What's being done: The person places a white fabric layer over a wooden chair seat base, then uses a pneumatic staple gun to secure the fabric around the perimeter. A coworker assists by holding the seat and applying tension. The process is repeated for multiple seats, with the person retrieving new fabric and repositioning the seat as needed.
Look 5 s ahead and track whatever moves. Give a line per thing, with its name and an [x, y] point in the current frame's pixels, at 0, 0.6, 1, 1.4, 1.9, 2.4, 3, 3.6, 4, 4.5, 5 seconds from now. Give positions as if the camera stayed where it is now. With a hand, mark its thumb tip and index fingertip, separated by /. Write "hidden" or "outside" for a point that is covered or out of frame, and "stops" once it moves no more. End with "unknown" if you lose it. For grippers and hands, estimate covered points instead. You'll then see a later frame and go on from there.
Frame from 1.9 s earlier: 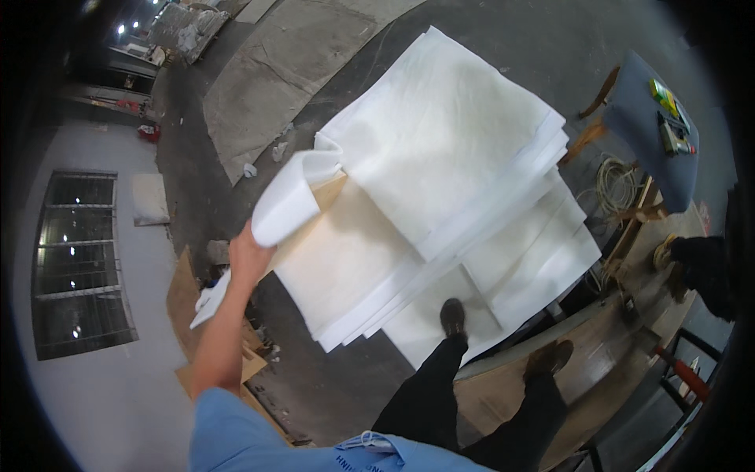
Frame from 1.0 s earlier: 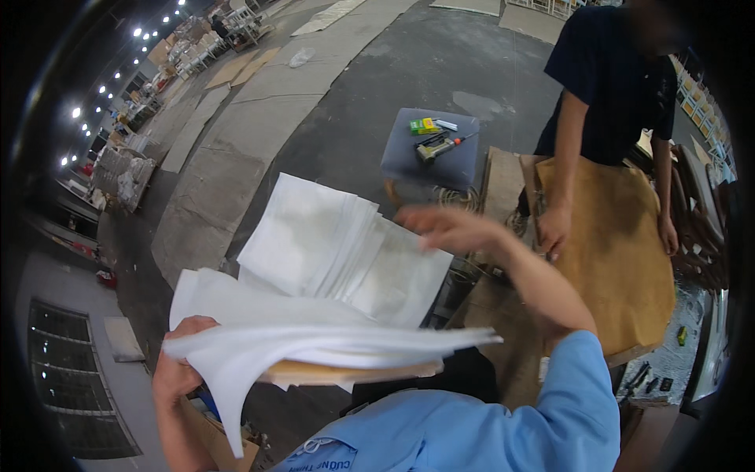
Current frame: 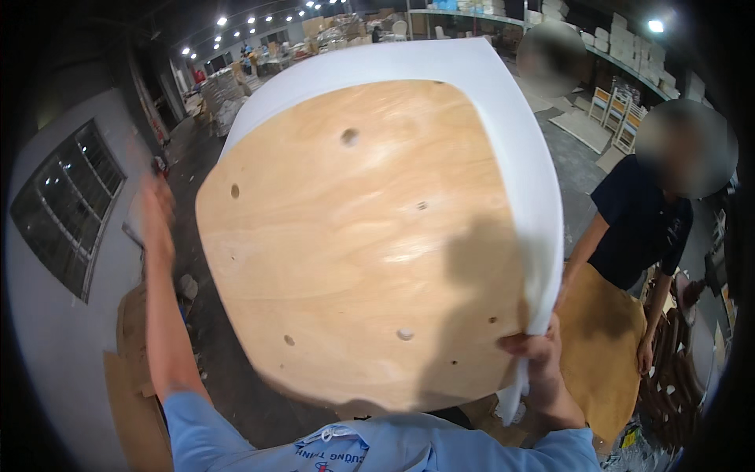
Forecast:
plywood seat base with white padding: [363, 242] [520, 300] [598, 326] [608, 347] [608, 349] [598, 353] [599, 357] [599, 355] [595, 358] stops
left hand: [139, 179]/[149, 165] [367, 312]/[397, 300] [503, 331]/[501, 318] [537, 350]/[530, 339] [548, 361]/[540, 350] [544, 363]/[534, 358] [547, 365]/[536, 342] [548, 366]/[537, 351] [525, 374]/[515, 365] [532, 333]/[522, 323] [505, 354]/[505, 355]
right hand: [516, 342]/[498, 317] [588, 361]/[586, 350] [630, 387]/[628, 381] [638, 394]/[632, 386] [638, 395]/[635, 390] [631, 394]/[627, 391] [624, 396]/[624, 391] [624, 396]/[625, 391] [622, 398]/[626, 393] [618, 400]/[624, 399] [623, 410]/[617, 412]

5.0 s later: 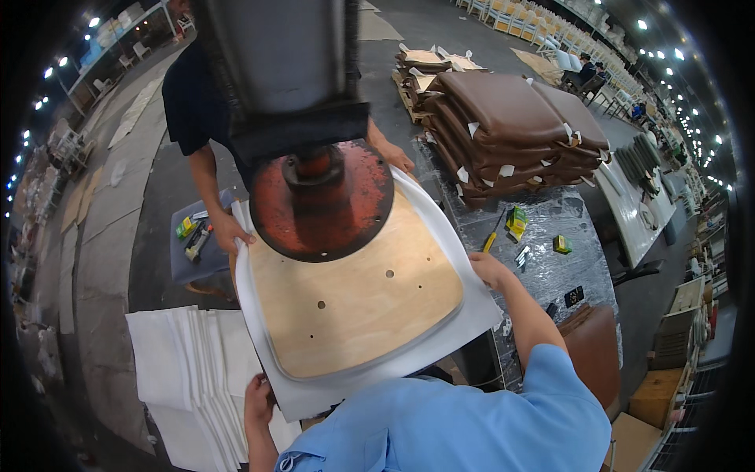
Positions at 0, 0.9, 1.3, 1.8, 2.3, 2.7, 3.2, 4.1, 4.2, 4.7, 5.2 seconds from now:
brown leather cover with tan backing: hidden hidden hidden [446, 242] [445, 237] [243, 293] [241, 293] [347, 281] stops
left hand: [270, 376]/[274, 373] [253, 330]/[256, 329] [262, 327]/[267, 327] [260, 331]/[262, 334] [262, 332]/[261, 336] [268, 329]/[264, 329] [266, 329]/[263, 332] [265, 331]/[266, 337] [265, 331]/[266, 338] [267, 330]/[271, 338] [266, 329]/[273, 340]
right hand: [462, 261]/[459, 263] [447, 254]/[449, 256] [450, 250]/[450, 244] [446, 259]/[441, 246] [446, 266]/[441, 249] [445, 262]/[443, 246] [446, 259]/[443, 243] [442, 263]/[439, 245] [443, 263]/[439, 244] [450, 257]/[447, 243] [450, 253]/[445, 250]

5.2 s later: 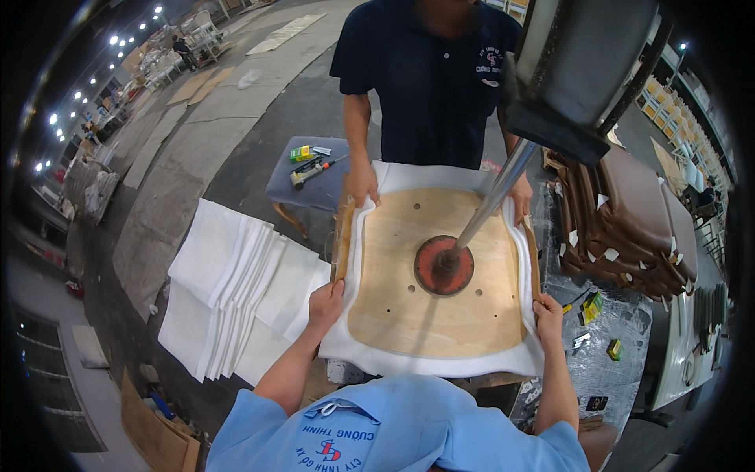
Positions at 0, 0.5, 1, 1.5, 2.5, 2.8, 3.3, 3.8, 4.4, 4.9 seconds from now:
left hand: [342, 279]/[340, 292] [342, 282]/[336, 295] [406, 282]/[401, 272] [392, 292]/[390, 272] [373, 340]/[378, 350] [388, 347]/[391, 363] [396, 356]/[399, 367] [393, 349]/[400, 365] [387, 344]/[391, 368] [384, 332]/[389, 353]
right hand: [533, 301]/[530, 296] [528, 303]/[528, 298] [515, 289]/[515, 274] [477, 305]/[483, 283] [414, 350]/[418, 347] [411, 358]/[418, 352] [417, 365]/[418, 359] [405, 365]/[423, 360] [400, 363]/[414, 358] [442, 362]/[454, 351]

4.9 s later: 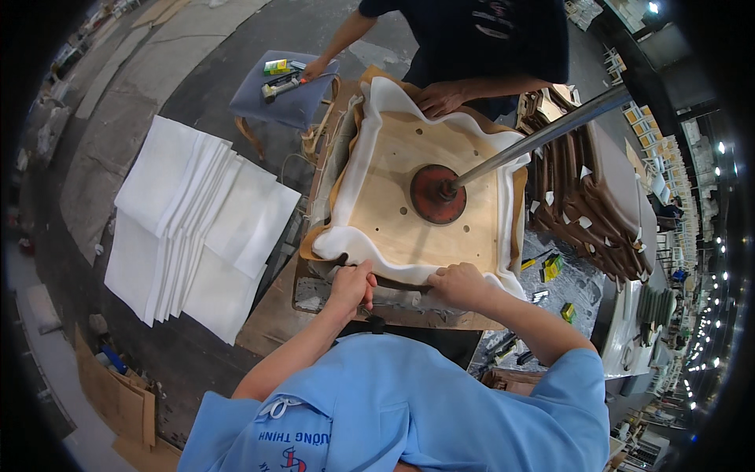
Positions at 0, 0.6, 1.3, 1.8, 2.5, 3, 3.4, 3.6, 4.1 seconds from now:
plywood seat base with white padding: [428, 198] [430, 199] [432, 199] [434, 203] [436, 203] [453, 217] [453, 208] [448, 204] [445, 203]
brown leather cover with tan backing: [425, 203] [425, 203] [427, 204] [430, 207] [432, 207] [451, 222] [454, 215] [451, 210] [446, 209]
left hand: [369, 259]/[373, 283] [411, 278]/[419, 297] [418, 279]/[421, 300] [416, 281]/[420, 299] [449, 280]/[456, 300] [461, 288]/[455, 304] [458, 288]/[461, 273] [450, 283]/[451, 272] [454, 278]/[453, 267]
right hand: [428, 296]/[438, 285] [425, 296]/[433, 289] [433, 300]/[448, 293] [471, 306]/[478, 295] [474, 298]/[479, 291] [541, 283]/[550, 265] [524, 359]/[524, 357] [499, 357]/[503, 359] [506, 343]/[511, 345]

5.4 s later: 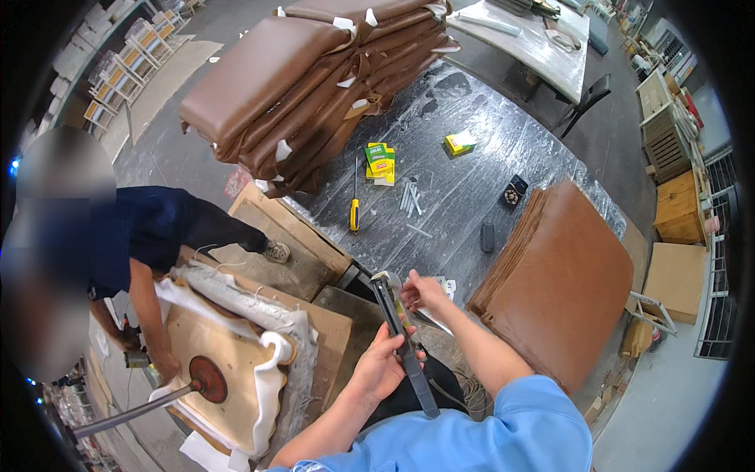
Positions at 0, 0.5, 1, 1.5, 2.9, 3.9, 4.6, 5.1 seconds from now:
grey pneumatic staple gun: [398, 324] [395, 302] [370, 309] [338, 379] [315, 408] [329, 383] [294, 376] [283, 375]
strip of staples: [420, 231] [418, 235] [366, 294] [328, 367] hidden hidden hidden hidden
left hand: [400, 336]/[401, 317] [403, 320]/[395, 298] [387, 323]/[375, 291] [371, 409]/[342, 355] [324, 450]/[316, 417] [300, 381]/[292, 373] [292, 372]/[285, 367] [293, 379]/[285, 374]
right hand: [410, 269]/[402, 289] [423, 243]/[426, 235] [397, 312]/[395, 303] [357, 369]/[352, 357] [333, 387]/[332, 381] [329, 404]/[328, 376] [294, 386]/[300, 375] [284, 384]/[290, 375]

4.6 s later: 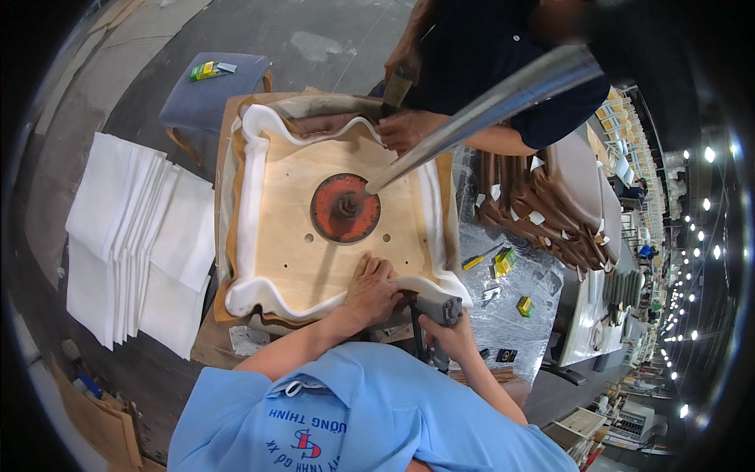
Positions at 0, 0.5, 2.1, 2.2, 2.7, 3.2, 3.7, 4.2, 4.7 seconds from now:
grey pneumatic staple gun: [435, 316] [426, 305] [427, 319] [424, 322] [415, 316] [418, 319] [365, 338] [355, 332] [373, 347]
left hand: [400, 298]/[395, 287] [393, 302]/[388, 291] [393, 280]/[387, 277] [390, 274]/[384, 272] [318, 328]/[317, 313] [317, 320]/[311, 309] [326, 309]/[319, 306] [330, 307]/[323, 305] [336, 287]/[336, 285]
right hand: [420, 319]/[424, 315] [411, 307]/[418, 306] [408, 324]/[416, 304] [406, 326]/[416, 304] [397, 325]/[412, 301] [399, 324]/[417, 302] [343, 343]/[355, 326] [332, 336]/[350, 322] [354, 346]/[373, 326]

